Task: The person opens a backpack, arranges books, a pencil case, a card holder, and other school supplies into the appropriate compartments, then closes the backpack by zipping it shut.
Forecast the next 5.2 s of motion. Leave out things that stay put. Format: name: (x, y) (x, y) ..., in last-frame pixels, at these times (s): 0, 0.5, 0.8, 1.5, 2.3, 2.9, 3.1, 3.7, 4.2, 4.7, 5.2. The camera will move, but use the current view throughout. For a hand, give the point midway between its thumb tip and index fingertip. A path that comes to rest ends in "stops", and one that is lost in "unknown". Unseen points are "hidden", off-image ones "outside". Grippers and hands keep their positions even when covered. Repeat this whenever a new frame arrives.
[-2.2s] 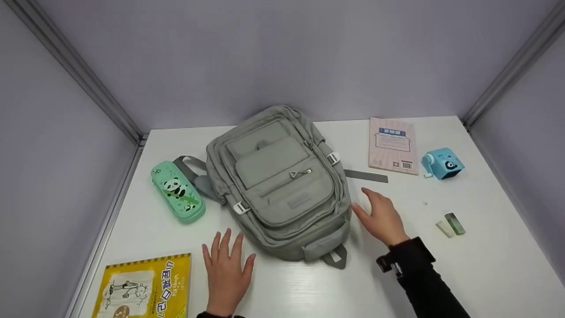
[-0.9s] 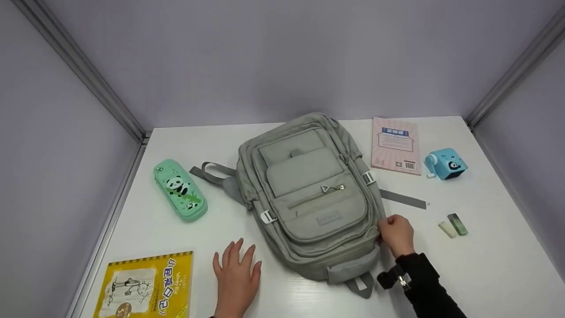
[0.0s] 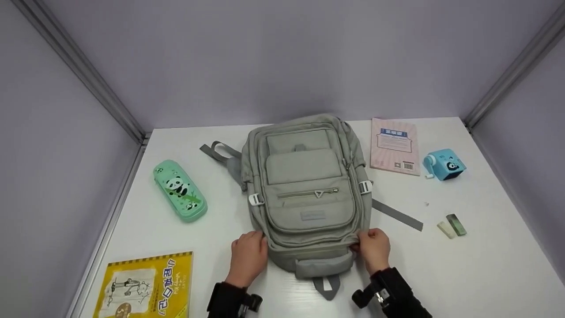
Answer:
gray backpack: (306, 189) (307, 177) (307, 177) (307, 177) (308, 177) (308, 178) (308, 179) (309, 180) (311, 183) stops
left hand: (266, 237) (265, 219) (263, 218) (277, 229) (289, 234) (288, 234) (288, 233) (287, 228) stops
right hand: (361, 232) (356, 218) (356, 217) (363, 222) (379, 178) (372, 176) (372, 179) (376, 186) (377, 194) (382, 215) (369, 247)

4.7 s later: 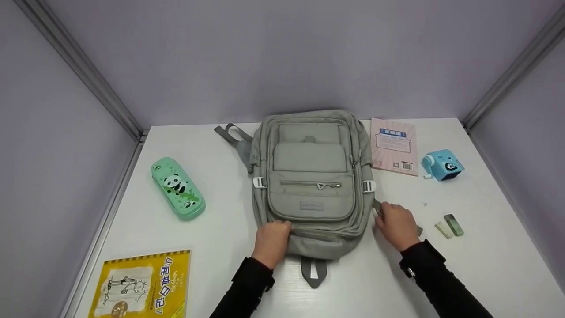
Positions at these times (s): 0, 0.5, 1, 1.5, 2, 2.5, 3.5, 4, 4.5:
left hand: (286, 228) (286, 228) (284, 228) (283, 233) (284, 236) (294, 236) (300, 246) (269, 243) (243, 210)
right hand: (381, 214) (368, 247) (339, 249) (307, 249) (295, 255) (299, 257) (331, 241) stops

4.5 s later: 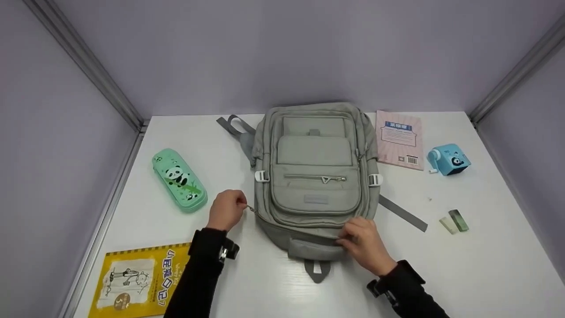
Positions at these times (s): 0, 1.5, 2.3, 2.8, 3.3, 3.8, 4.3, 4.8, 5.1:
pink notebook: (399, 140) (399, 140) (399, 140) (399, 140) (399, 140) (399, 139) (402, 142) (401, 162) (401, 185)
left hand: (247, 203) (256, 188) (291, 222) (286, 200) (282, 176) (281, 178) stops
right hand: (339, 239) (344, 235) (347, 219) (352, 200) (392, 175) (399, 170) (395, 176) (401, 198) (405, 225)

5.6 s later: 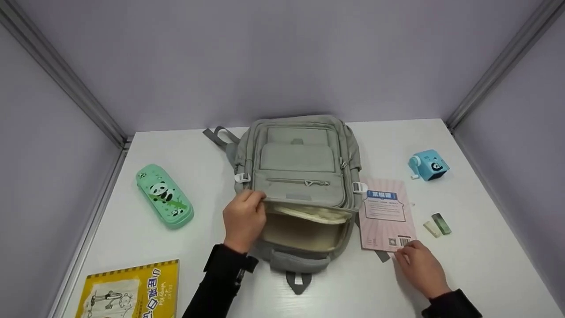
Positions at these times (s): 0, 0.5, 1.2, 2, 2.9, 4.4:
pink notebook: (386, 214) (385, 213) (387, 211) (411, 239) (309, 210) hidden
left hand: (263, 196) (264, 196) (264, 196) (265, 183) (266, 175) (266, 180)
right hand: (397, 251) (401, 241) (409, 231) (451, 243) (338, 213) (328, 209)

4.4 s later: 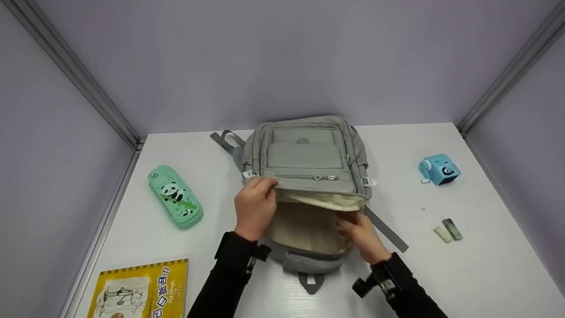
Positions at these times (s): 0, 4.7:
yellow book: (139, 298) (294, 222)
left hand: (274, 183) (277, 227)
right hand: (336, 212) (353, 170)

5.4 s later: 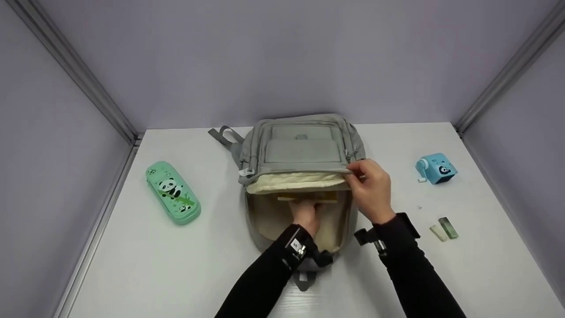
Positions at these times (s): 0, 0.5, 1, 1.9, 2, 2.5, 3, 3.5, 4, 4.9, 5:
right hand: (347, 169) (351, 174) (348, 174) (345, 201) (344, 206) (341, 234) (341, 242) (339, 242) (329, 243) (333, 232) (333, 232)

